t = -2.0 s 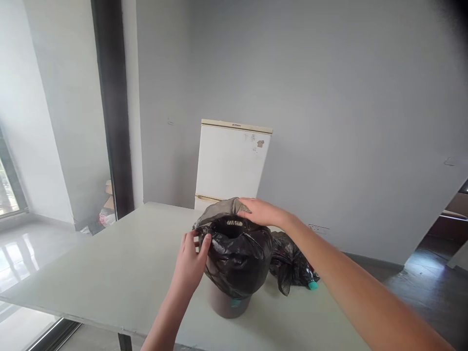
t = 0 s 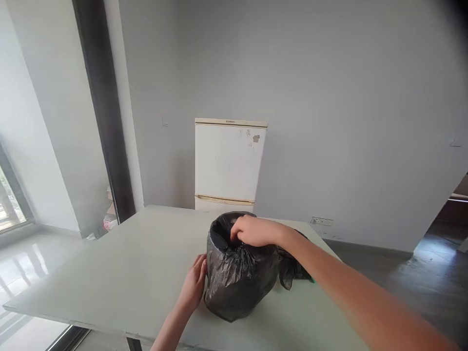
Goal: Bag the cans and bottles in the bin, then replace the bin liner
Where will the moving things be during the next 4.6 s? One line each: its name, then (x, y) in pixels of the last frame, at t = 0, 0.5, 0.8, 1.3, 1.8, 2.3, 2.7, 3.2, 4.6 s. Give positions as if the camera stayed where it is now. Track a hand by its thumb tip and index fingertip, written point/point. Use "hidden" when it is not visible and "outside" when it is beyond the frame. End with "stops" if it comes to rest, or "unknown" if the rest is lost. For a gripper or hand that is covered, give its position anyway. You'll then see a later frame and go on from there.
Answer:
mauve plastic waste bin: (238, 270) (238, 270) (238, 270) (238, 270) (231, 260) (228, 236) (247, 220) (254, 218) (263, 215)
empty black bin liner: (240, 265) (237, 265) (235, 265) (232, 265) (230, 254) (226, 228) (245, 212) (254, 211) (263, 209)
left hand: (207, 260)/(213, 259) (202, 269)/(205, 268) (203, 273)/(206, 268) (201, 272)/(206, 267) (198, 273)/(204, 264) (198, 266)/(203, 268) (197, 266)/(203, 269) (195, 268)/(203, 269) (194, 270)/(203, 267)

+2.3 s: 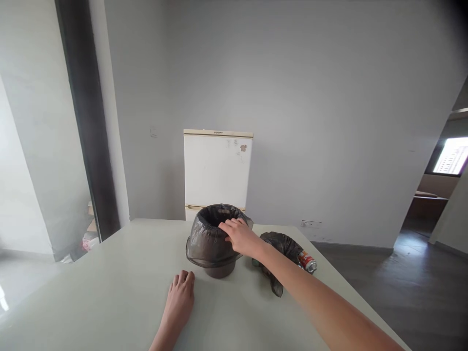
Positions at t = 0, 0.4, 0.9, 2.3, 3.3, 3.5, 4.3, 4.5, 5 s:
mauve plastic waste bin: (219, 247) (237, 228) (244, 226) (253, 223) (280, 227) (283, 228) (290, 232) stops
empty black bin liner: (216, 239) (236, 221) (244, 219) (252, 216) (281, 223) (283, 224) (289, 226) stops
crumpled black trash bag: (282, 253) (282, 253) (282, 253) (282, 253) (282, 253) (282, 253) (297, 278) (299, 281) (245, 264)
clear bottle with teal cap: (302, 282) (302, 282) (302, 282) (302, 282) (302, 282) (302, 282) (299, 304) (299, 309) (230, 283)
orange soda can: (307, 262) (307, 262) (307, 262) (307, 262) (307, 262) (307, 262) (320, 308) (323, 318) (249, 292)
right hand: (228, 237)/(219, 231) (245, 218)/(237, 211) (255, 216)/(244, 210) (266, 208)/(260, 210) (293, 220)/(285, 220) (296, 222)/(288, 223) unknown

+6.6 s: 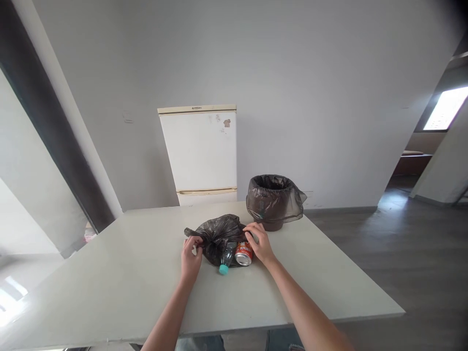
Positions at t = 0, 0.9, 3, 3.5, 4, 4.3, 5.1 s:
left hand: (201, 247)/(204, 243) (203, 244)/(205, 242) (188, 239)/(188, 245) (188, 239)/(189, 243) (186, 240)/(186, 242) (179, 245)/(176, 242) (230, 268)/(231, 258)
right hand: (246, 233)/(243, 235) (228, 228)/(223, 232) unknown

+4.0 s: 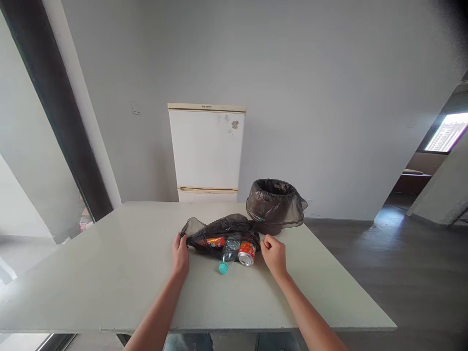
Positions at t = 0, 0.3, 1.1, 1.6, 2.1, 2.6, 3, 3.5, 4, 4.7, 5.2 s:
crumpled black trash bag: (221, 234) (222, 234) (225, 233) (229, 237) (222, 237) (222, 237) (222, 236) (227, 234) (234, 234) (228, 254) (239, 307)
clear bottle with teal cap: (230, 253) (230, 253) (233, 250) (175, 236) (161, 245) (161, 236) (141, 221) stops
orange soda can: (247, 253) (247, 253) (247, 253) (247, 253) (247, 253) (247, 253) (247, 253) (247, 253) (247, 253) (241, 245) (252, 253)
left hand: (185, 235)/(185, 237) (178, 240)/(175, 237) (227, 267)/(229, 257) (162, 212)/(156, 213) (167, 222)/(159, 219) (172, 236)/(159, 228) (154, 228)/(142, 227) (152, 230)/(134, 233) (223, 261)/(220, 261) (237, 250)/(232, 237) (247, 263)/(245, 244)
right hand: (264, 242)/(271, 250) (259, 245)/(265, 251) (259, 243)/(265, 248) (258, 244)/(263, 248) (258, 244)/(263, 248) (258, 244)/(263, 248) (257, 245)/(263, 248) (258, 245)/(263, 248) (257, 245)/(263, 247) (255, 242)/(262, 246) (265, 249)/(253, 233)

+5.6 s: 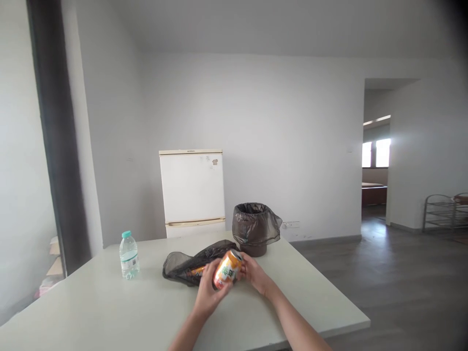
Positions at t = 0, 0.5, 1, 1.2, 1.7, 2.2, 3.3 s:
crumpled black trash bag: (197, 262) (197, 262) (197, 262) (197, 262) (214, 263) (219, 262) (223, 260)
orange soda can: (228, 269) (139, 266) (157, 264) stops
orange soda can: (199, 271) (199, 271) (199, 271) (199, 271) (199, 271) (220, 281) (221, 290)
left hand: (228, 280)/(220, 262) (147, 269)/(134, 271) (160, 270)/(144, 267) (160, 270)/(157, 266) (197, 278)/(198, 265) (203, 297)/(206, 273) (212, 305)/(214, 277)
right hand: (245, 262)/(235, 259) (238, 266)/(237, 275) (237, 270)/(237, 280) (236, 272)/(236, 281) (236, 275)/(231, 270) (233, 288)/(228, 267) (234, 300)/(230, 282)

